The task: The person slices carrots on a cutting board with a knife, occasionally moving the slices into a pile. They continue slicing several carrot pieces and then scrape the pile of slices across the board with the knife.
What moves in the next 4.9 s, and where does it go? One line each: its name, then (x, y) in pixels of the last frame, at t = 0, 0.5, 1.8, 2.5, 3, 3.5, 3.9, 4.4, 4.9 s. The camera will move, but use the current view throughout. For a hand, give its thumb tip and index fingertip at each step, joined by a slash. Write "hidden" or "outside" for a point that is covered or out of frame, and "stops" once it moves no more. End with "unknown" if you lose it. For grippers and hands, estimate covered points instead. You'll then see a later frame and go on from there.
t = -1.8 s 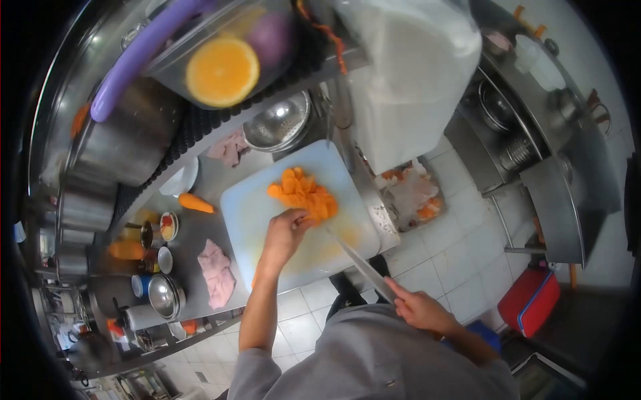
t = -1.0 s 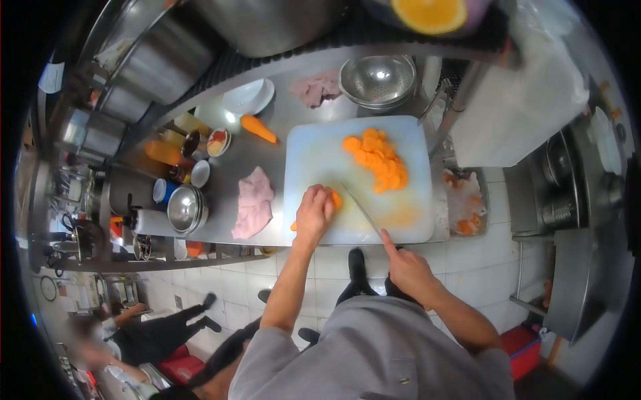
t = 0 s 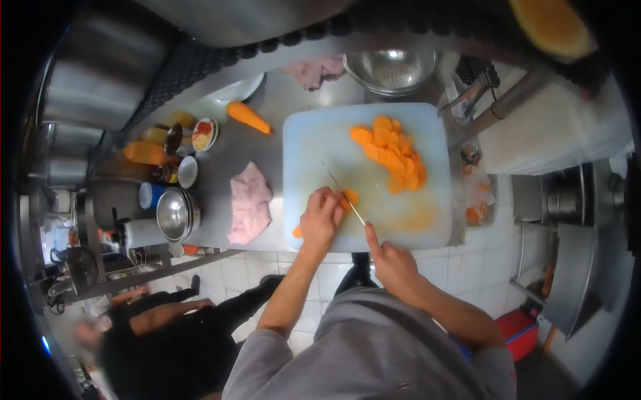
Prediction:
chef's knife with orange handle: (359, 215) (372, 240) (371, 240) (354, 210) (368, 239) (355, 212) (368, 240) (366, 238) (365, 233)
right hand: (380, 256)/(370, 221) (394, 287)/(387, 247) (392, 287)/(384, 247) (373, 249)/(363, 214) (391, 287)/(382, 248) (380, 257)/(368, 218) (390, 287)/(381, 247) (388, 288)/(378, 249) (388, 283)/(379, 241)

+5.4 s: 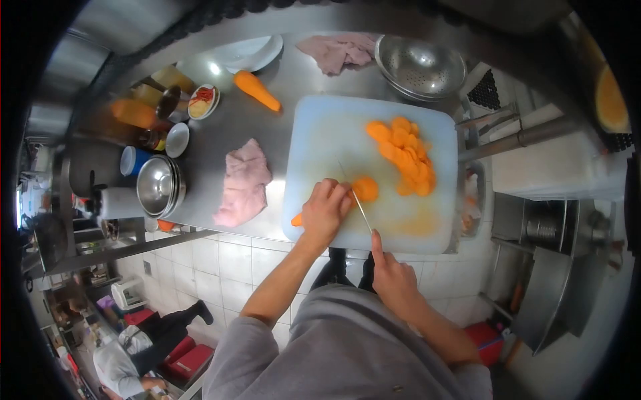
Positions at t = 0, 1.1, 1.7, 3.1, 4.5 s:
chef's knife with orange handle: (366, 219) (379, 247) (369, 221) (361, 204) (364, 214)
right hand: (379, 269)/(376, 231) (395, 299)/(393, 259) (386, 273)/(382, 233) (383, 245)/(378, 210) (377, 257)/(375, 221)

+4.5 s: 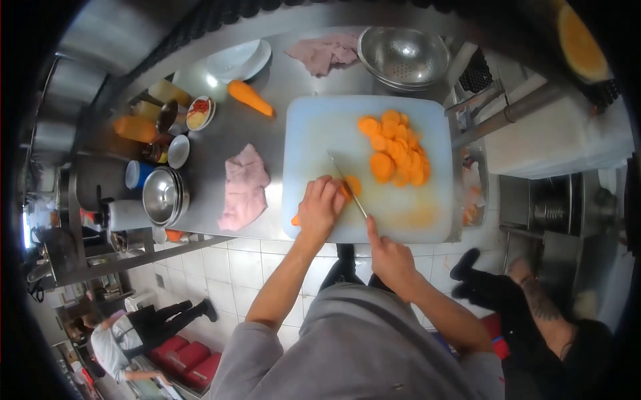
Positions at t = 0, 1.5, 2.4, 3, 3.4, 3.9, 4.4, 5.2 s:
chef's knife with orange handle: (361, 207) (373, 239) (349, 193) (364, 228) (356, 200) (373, 209) (371, 241) (351, 199)
right hand: (377, 249)/(371, 213) (392, 291)/(388, 248) (371, 240)/(364, 201) (382, 276)/(375, 235) (373, 240)/(366, 207) (396, 248)/(385, 212) (387, 292)/(384, 249) (373, 245)/(363, 205)

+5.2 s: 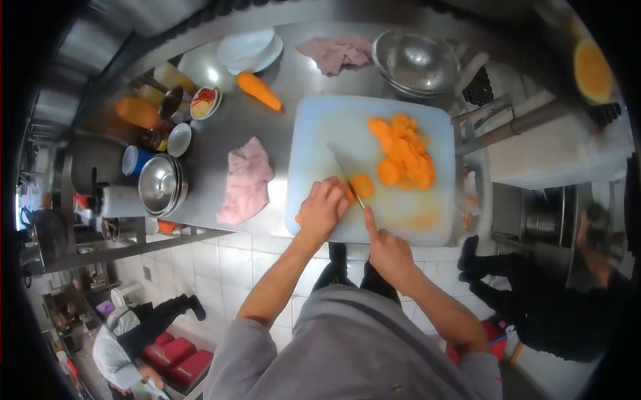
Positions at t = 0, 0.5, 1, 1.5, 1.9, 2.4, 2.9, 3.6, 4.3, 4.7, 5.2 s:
chef's knife with orange handle: (358, 198) (371, 231) (360, 197) (372, 227) (371, 235) (355, 201) (353, 187) (445, 261) (440, 261) (435, 256) (438, 263)
peeled carrot with a cut end: (324, 205) (326, 207) (326, 206) (326, 208) (326, 207) (324, 202) (326, 206) (340, 189) (324, 197) stops
single round carrot slice: hidden hidden hidden hidden hidden hidden hidden (364, 177) (425, 226) hidden outside
left hand: (344, 194)/(345, 183) (343, 194)/(346, 184) (344, 195)/(345, 184) (342, 192)/(344, 185) (341, 192)/(344, 184) (342, 194)/(344, 182) (344, 190)/(343, 184) (367, 180)/(345, 162) (412, 226)/(408, 230) unknown
right hand: (377, 245)/(370, 205) (386, 284)/(383, 241) (377, 242)/(371, 204) (390, 279)/(384, 237) (386, 287)/(383, 244) (370, 247)/(365, 207) (373, 225)/(368, 189) (442, 292)/(454, 264) (443, 283)/(447, 256) (439, 280)/(443, 252) (439, 284)/(442, 257)

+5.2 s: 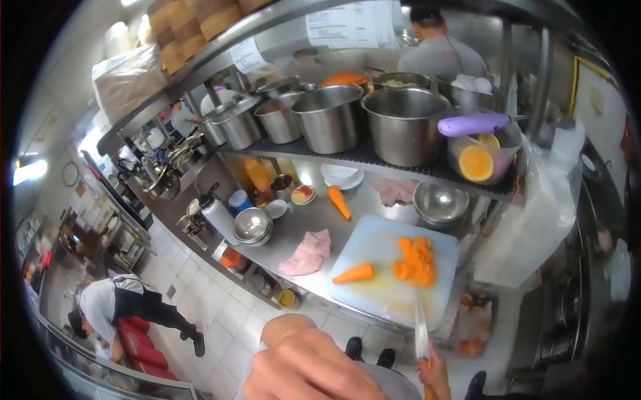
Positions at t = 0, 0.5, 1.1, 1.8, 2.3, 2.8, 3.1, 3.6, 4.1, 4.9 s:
chef's knife with orange handle: (423, 341) (416, 340) (421, 345) (388, 296) (379, 291) (378, 293) (376, 287) (373, 270) (377, 290) (370, 270)
single round carrot slice: (440, 372) (456, 370) hidden hidden hidden hidden hidden hidden hidden hidden
left hand: outside (447, 359)/(450, 358) (385, 361)/(392, 349) (368, 264)/(369, 260) stops
right hand: (420, 358)/(428, 338) (416, 361)/(427, 342) (419, 366)/(430, 346) (391, 331)/(396, 302) (383, 328)/(386, 298) (382, 328)/(385, 298) (379, 320)/(382, 292) (376, 301)/(378, 275) (379, 324)/(384, 294) (376, 298)/(379, 272)

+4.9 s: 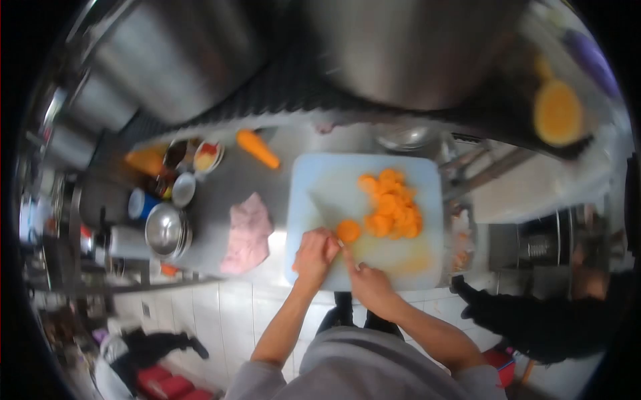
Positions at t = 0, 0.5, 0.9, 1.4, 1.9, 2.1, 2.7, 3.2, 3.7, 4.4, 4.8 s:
chef's knife with orange handle: (337, 239) (363, 257) (356, 259) (362, 259) (346, 259) (354, 257) (360, 264) (357, 259) (374, 264) (373, 261) (365, 269)
peeled carrot with a cut end: (314, 254) (335, 246) (335, 243) (337, 242) (338, 244) (332, 245) (336, 249) (336, 249) (336, 249) (314, 255) (318, 253)
left hand: (333, 238)/(331, 232) (320, 234)/(318, 232) (323, 234)/(313, 231) (322, 236)/(308, 231) (324, 236)/(310, 232) (318, 235)/(309, 231) (278, 269)/(262, 266) (339, 338)/(335, 341) (312, 331)/(309, 331) (317, 245)/(319, 239) (328, 238)/(328, 233)
right hand: (358, 273)/(351, 240) (373, 288)/(369, 260) (363, 283)/(359, 260) (375, 291)/(362, 266) (355, 284)/(351, 257) (364, 281)/(360, 251) (372, 285)/(361, 262) (371, 286)/(360, 263) (381, 280)/(376, 258) (390, 285)/(384, 255) (387, 309)/(379, 274)

